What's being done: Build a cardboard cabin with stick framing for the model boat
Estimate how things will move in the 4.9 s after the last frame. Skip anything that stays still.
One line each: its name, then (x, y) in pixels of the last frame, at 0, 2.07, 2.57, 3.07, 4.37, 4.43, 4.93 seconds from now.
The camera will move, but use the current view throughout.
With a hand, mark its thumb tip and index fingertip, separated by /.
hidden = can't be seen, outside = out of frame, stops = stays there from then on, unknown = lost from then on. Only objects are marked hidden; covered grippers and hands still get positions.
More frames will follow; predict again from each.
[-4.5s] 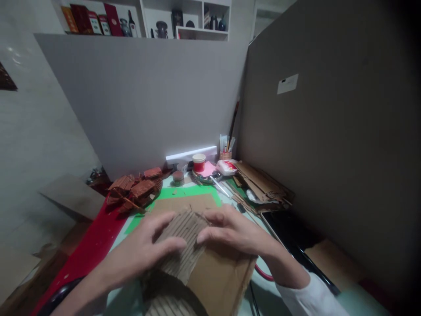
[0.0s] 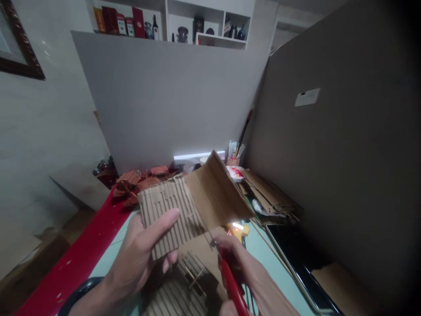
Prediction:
corrugated cardboard piece: (171, 216) (188, 246) (189, 249) (191, 242) (190, 241) (188, 240) (184, 210)
red-handled scissors: (227, 274) hidden (253, 290) hidden (217, 206) (216, 204) (224, 193)
smooth brown cardboard flap: (218, 193) (245, 229) (248, 231) hidden hidden hidden (254, 220)
left hand: (182, 209)/(177, 220) (208, 242)/(193, 240) (209, 242)/(199, 234) (208, 235)/(202, 225) (183, 210)/(174, 229) (183, 208)/(174, 227) (184, 209)/(185, 197)

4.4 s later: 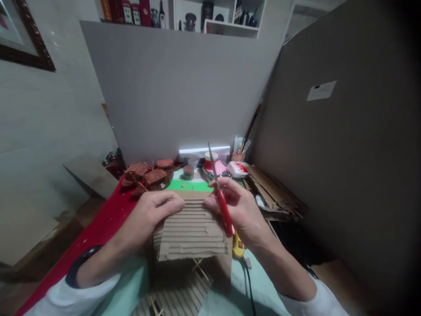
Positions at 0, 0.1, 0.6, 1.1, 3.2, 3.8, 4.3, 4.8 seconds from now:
corrugated cardboard piece: (193, 228) (192, 228) (189, 201) (171, 192) (194, 217) (197, 218) stops
red-handled scissors: (220, 197) (220, 196) (228, 187) (225, 220) (227, 237) (230, 238) (235, 235) (231, 234)
left hand: (188, 201)/(179, 217) (187, 198)/(178, 216) (189, 200)/(189, 189) (177, 191)/(179, 183) (201, 216)/(204, 194) (204, 221)/(210, 202) stops
right hand: (204, 203)/(213, 188) (203, 203)/(212, 187) (209, 187)/(223, 180) (217, 217)/(212, 208) (224, 236)/(214, 237) (225, 234)/(222, 229) (235, 228)/(228, 227) (223, 226)/(219, 223)

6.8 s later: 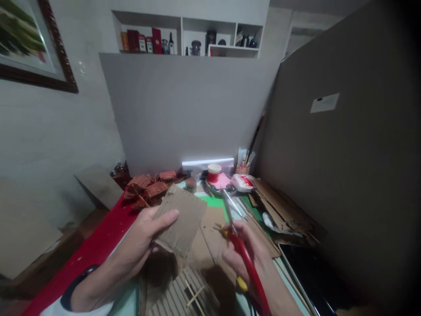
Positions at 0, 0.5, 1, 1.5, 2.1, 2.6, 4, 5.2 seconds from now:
corrugated cardboard piece: (180, 219) (188, 229) (188, 230) (187, 231) (191, 233) (188, 237) (189, 277) (179, 297)
red-handled scissors: (239, 246) (226, 258) (227, 260) (230, 260) (231, 262) (232, 264) (225, 276) (225, 283)
left hand: (182, 211)/(184, 216) (188, 218)/(193, 211) (190, 219)/(196, 218) (189, 220)/(193, 226) (191, 223)/(194, 231) (191, 227)/(192, 235) (198, 262)/(188, 274) (192, 284)/(178, 289)
right hand: (222, 239)/(227, 232) (207, 263)/(208, 246) (211, 258)/(210, 251) (216, 252)/(224, 269) (211, 260)/(230, 266) (216, 258)/(235, 273) (202, 291)/(210, 268) (203, 273)/(219, 289)

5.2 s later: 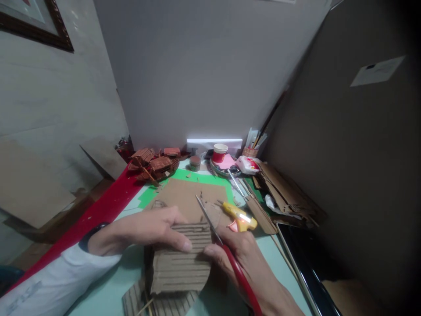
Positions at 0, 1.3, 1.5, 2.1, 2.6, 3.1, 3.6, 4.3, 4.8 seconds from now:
corrugated cardboard piece: (182, 258) (199, 215) (202, 216) (205, 218) (211, 220) (192, 194) (193, 196) (197, 206) (198, 207)
red-handled scissors: (227, 252) (232, 221) (237, 221) (240, 250) (227, 265) (243, 223) (235, 240) (233, 234) (234, 234)
left hand: (195, 249)/(181, 251) (202, 203)/(204, 209) (205, 204)/(210, 207) (198, 213)/(209, 205) (203, 203)/(214, 202) (188, 189)/(193, 177) (192, 192)/(192, 181) (196, 201)/(195, 188) (202, 197)/(199, 186)
right hand: (206, 241)/(220, 255) (216, 222)/(224, 200) (213, 223)/(227, 199) (232, 236)/(243, 212) (235, 257)/(227, 239) (228, 218)/(232, 206) (215, 248)/(216, 223) (217, 235)/(213, 220) (218, 231)/(217, 226)

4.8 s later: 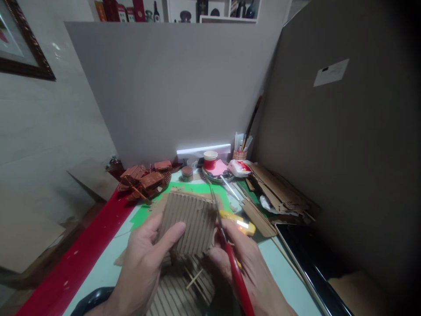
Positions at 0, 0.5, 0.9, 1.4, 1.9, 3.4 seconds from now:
corrugated cardboard piece: (187, 224) (187, 220) (177, 216) (182, 225) (179, 228) (190, 255)
red-handled scissors: (227, 247) (233, 250) (235, 256) (231, 254) (232, 258) (222, 264)
left hand: (188, 213)/(187, 200) (185, 215)/(188, 205) (176, 215)/(181, 206) (182, 223)/(181, 227) (182, 225)/(179, 233) (189, 250)/(185, 257)
right hand: (209, 247)/(210, 241) (215, 241)/(225, 256) (223, 246)/(230, 263) (206, 263)/(223, 256) (209, 259)/(225, 267) (197, 277)/(209, 257)

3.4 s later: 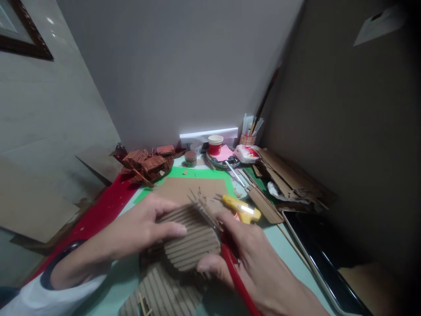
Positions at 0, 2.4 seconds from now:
corrugated cardboard piece: (189, 237) (164, 177)
left hand: (189, 232)/(185, 238) (165, 176)/(166, 167)

